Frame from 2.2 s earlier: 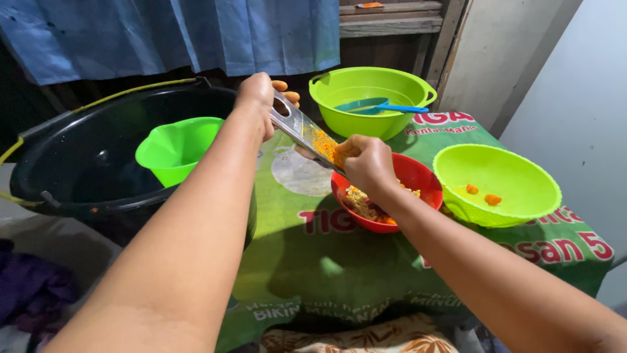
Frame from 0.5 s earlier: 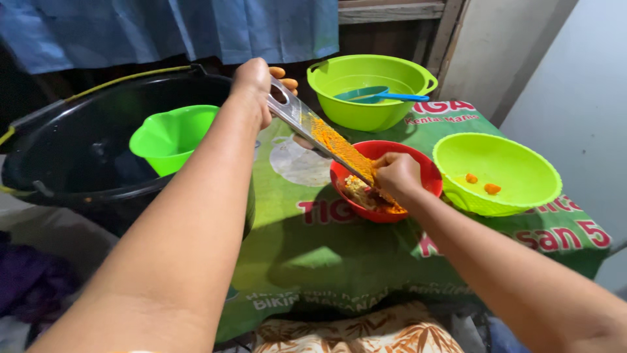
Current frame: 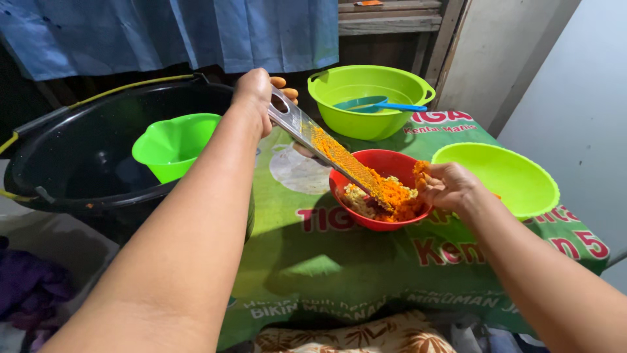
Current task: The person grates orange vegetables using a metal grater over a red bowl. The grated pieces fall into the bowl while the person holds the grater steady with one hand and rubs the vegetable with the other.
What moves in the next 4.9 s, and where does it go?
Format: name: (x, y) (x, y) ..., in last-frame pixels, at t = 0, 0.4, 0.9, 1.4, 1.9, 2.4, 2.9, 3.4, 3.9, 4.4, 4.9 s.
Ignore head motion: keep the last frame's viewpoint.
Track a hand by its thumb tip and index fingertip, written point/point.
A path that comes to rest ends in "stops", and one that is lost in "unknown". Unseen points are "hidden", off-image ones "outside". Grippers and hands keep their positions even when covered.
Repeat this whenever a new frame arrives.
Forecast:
flat metal grater: (326, 146) (326, 146) (322, 144) (322, 144) (320, 142) (310, 136) (324, 145) (324, 145) (312, 145) (321, 144) (324, 145)
orange vegetable piece: (421, 173) (435, 162) (372, 174) (365, 165) (345, 152) (328, 139) (349, 156) (367, 173) (308, 130) (377, 163) hidden
right hand: (427, 166)/(424, 164) (436, 156)/(432, 153) (371, 171)/(371, 169) (368, 166)/(365, 156) (354, 155)/(350, 149) (335, 140)/(332, 138) (356, 160)/(353, 157) (371, 174)/(365, 170) (321, 140)/(313, 129) (379, 170)/(371, 163) (395, 180)/(377, 172)

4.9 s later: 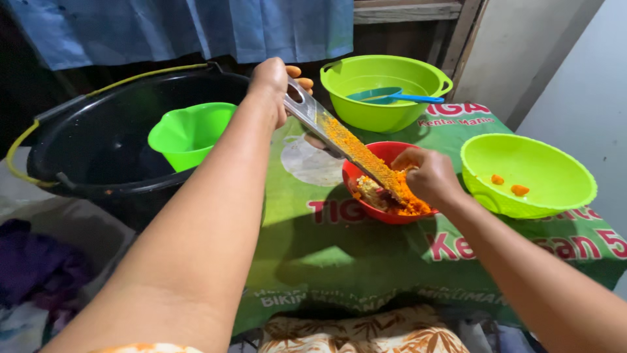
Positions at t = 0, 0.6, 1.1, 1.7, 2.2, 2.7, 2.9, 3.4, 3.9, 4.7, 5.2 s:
orange vegetable piece: hidden hidden hidden hidden hidden hidden hidden hidden (398, 168) (372, 155) (384, 164)
right hand: (412, 172)/(394, 163) (389, 201)/(370, 192) (407, 190)/(394, 179) (374, 214)/(358, 203) (354, 231)/(349, 230) (346, 228)/(334, 226) (367, 196)/(355, 194) (421, 187)/(414, 176) (396, 166)/(391, 159) (376, 161)/(370, 150) (387, 159)/(380, 152)

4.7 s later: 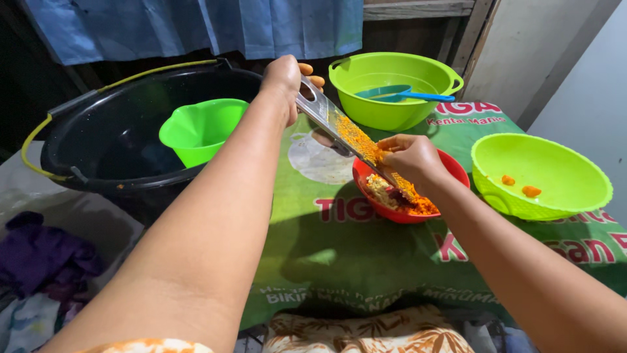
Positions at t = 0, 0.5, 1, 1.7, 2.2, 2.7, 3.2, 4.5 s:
flat metal grater: (351, 132) (350, 133) (351, 132) (351, 131) (331, 121) (338, 126) (344, 130) (347, 129)
orange vegetable piece: (383, 155) (394, 164) (400, 162) (368, 138) (343, 128) (360, 137) (373, 146) (404, 174)
left hand: (295, 67)/(309, 70) (295, 67)/(309, 69) (295, 65)/(309, 67) (296, 68)/(311, 68) (296, 67)/(309, 67) (292, 69)/(306, 67) (291, 70)/(304, 69) (288, 58)/(299, 55)
right hand: (387, 161)/(381, 150) (398, 159)/(391, 152) (398, 156)/(392, 153) (383, 143)/(372, 135) (361, 135)/(355, 125) (375, 145)/(367, 135) (381, 151)/(377, 146) (402, 161)/(400, 161)

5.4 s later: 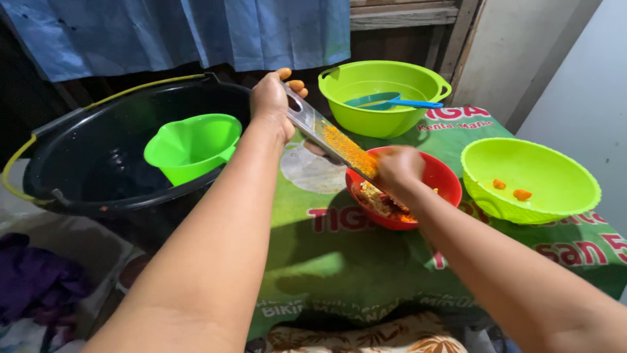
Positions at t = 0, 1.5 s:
orange vegetable piece: (376, 162) (391, 176)
right hand: (383, 157)/(380, 153) (390, 171)/(388, 170)

